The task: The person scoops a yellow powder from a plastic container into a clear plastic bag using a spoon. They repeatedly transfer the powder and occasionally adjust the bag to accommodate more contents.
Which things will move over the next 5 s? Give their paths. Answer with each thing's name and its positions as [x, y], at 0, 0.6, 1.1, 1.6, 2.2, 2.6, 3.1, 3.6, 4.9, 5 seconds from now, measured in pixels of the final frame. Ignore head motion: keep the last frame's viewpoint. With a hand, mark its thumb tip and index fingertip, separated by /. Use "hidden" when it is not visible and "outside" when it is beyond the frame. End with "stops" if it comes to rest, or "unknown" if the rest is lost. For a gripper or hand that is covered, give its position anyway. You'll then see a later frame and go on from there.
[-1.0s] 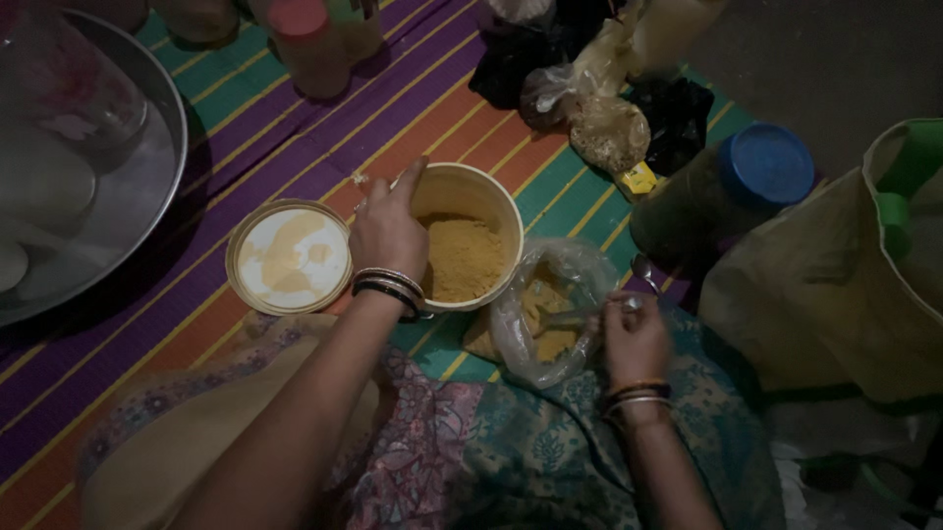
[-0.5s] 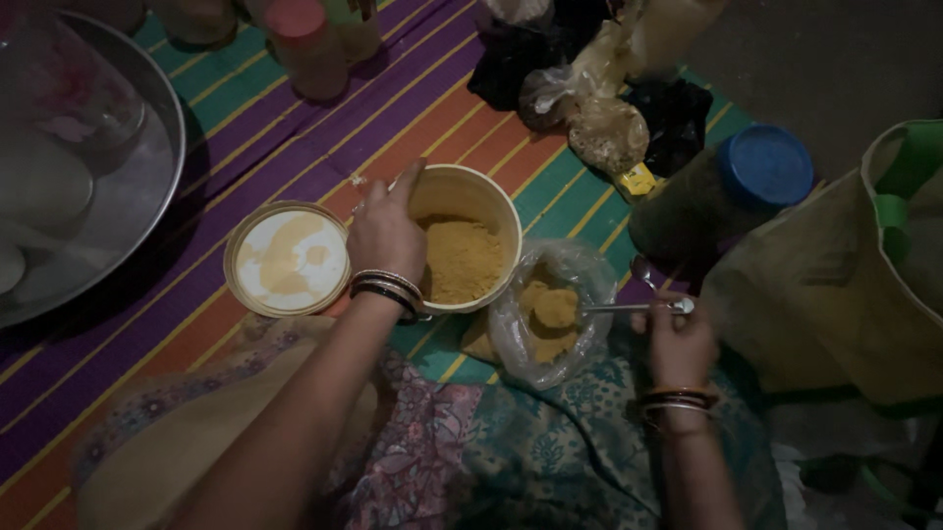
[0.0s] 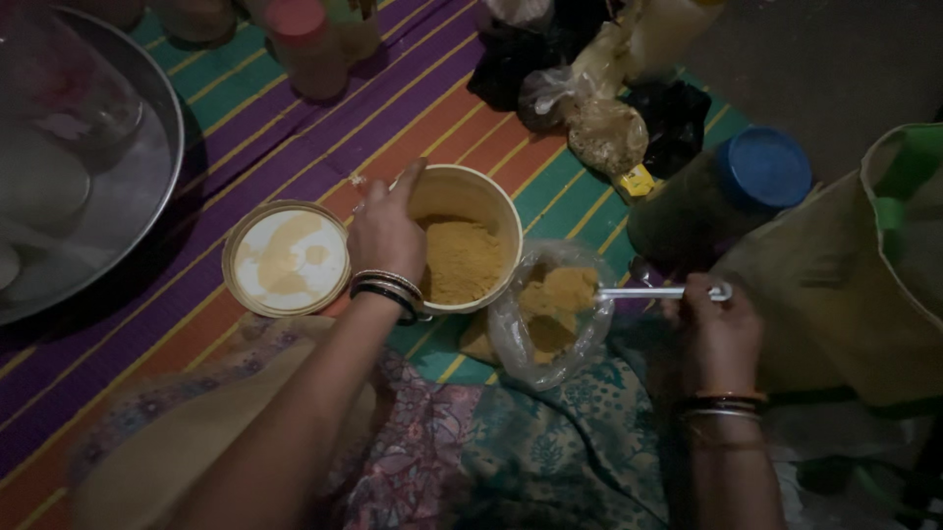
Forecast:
metal spoon: [637, 293] [529, 232] [490, 241] [486, 239] [631, 269] [574, 304] [578, 327] [582, 300] [580, 316] [576, 321]
clear plastic bag with yellow powder: [545, 315] [545, 315] [545, 315] [545, 315] [545, 315] [545, 315] [545, 315] [545, 315] [601, 307] [603, 306]
left hand: [400, 222]/[418, 160] [395, 221]/[417, 158] [395, 219]/[416, 160] [397, 220]/[417, 159] [395, 219]/[414, 157] [396, 222]/[416, 158] [397, 221]/[415, 160] [391, 221]/[409, 165] [589, 230]/[594, 221] [589, 231]/[595, 217]
right hand: [690, 284]/[687, 278] [567, 231]/[561, 213] [520, 244]/[515, 228] [529, 246]/[522, 232] [695, 276]/[705, 267] [581, 317]/[578, 293] [606, 329]/[598, 313] [613, 305]/[612, 290] [600, 350]/[587, 316] [599, 356]/[584, 324]

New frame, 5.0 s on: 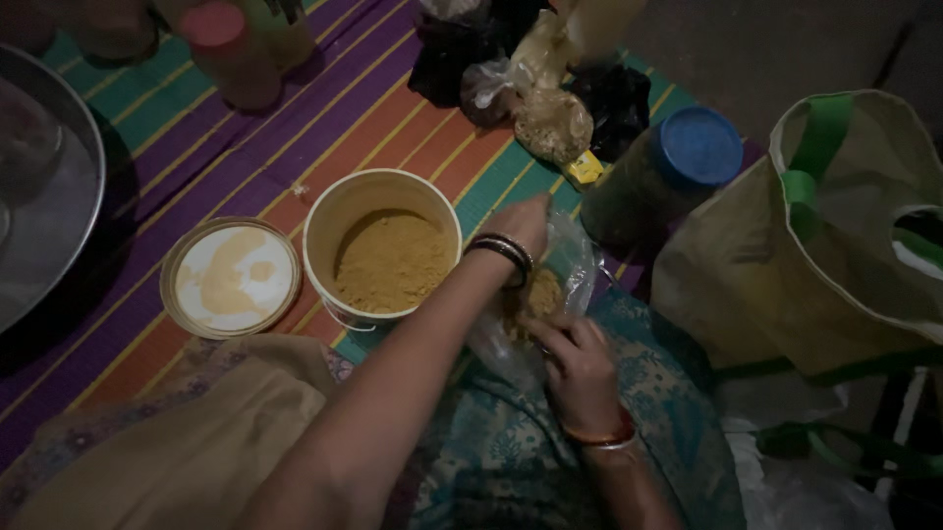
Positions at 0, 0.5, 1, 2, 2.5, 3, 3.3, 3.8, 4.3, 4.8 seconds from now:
metal spoon: [523, 314] [538, 304] [564, 294] [579, 289] [576, 290] [572, 291] [577, 291] [559, 307] stops
clear plastic bag with yellow powder: [539, 297] [531, 289] [529, 279] [512, 265] [517, 253] [517, 253] [522, 282] [506, 306] [521, 302] [507, 316]
left hand: [536, 223]/[541, 208] [515, 212]/[509, 193] [503, 198]/[498, 173] [510, 250]/[541, 239] [483, 229]/[586, 209] [490, 325]/[443, 332] [489, 311]/[470, 312] [475, 357]/[438, 343] [515, 363]/[510, 259] [508, 375]/[483, 270]
right hand: [548, 347]/[529, 316] [567, 352]/[554, 322] [585, 325]/[585, 307] [599, 295]/[599, 285] [597, 291]/[605, 282] [601, 294]/[601, 286] [600, 293]/[598, 287] [582, 297]/[582, 292] [578, 296]/[580, 291] [590, 297]/[588, 292]

